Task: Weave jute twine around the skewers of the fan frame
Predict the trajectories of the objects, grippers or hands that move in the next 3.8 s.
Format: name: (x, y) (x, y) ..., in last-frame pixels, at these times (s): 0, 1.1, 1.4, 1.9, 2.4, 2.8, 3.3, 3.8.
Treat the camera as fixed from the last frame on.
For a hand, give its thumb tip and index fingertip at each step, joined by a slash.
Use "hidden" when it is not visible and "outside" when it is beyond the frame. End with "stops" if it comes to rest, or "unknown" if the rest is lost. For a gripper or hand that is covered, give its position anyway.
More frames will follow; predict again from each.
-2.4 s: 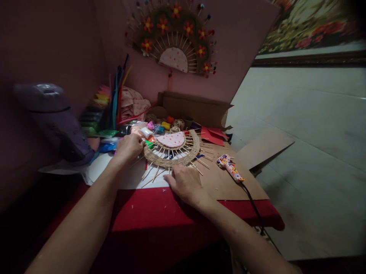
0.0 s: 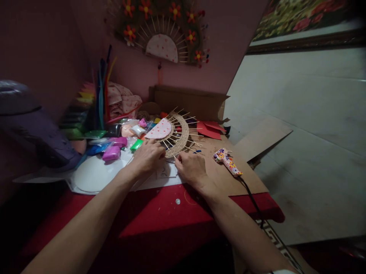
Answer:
left hand: (163, 158)/(162, 159) (160, 156)/(160, 159) (144, 148)/(146, 148) (137, 152)/(140, 152) (141, 157)/(143, 156) (144, 159)/(147, 158) (145, 158)/(149, 161) (147, 154)/(149, 158)

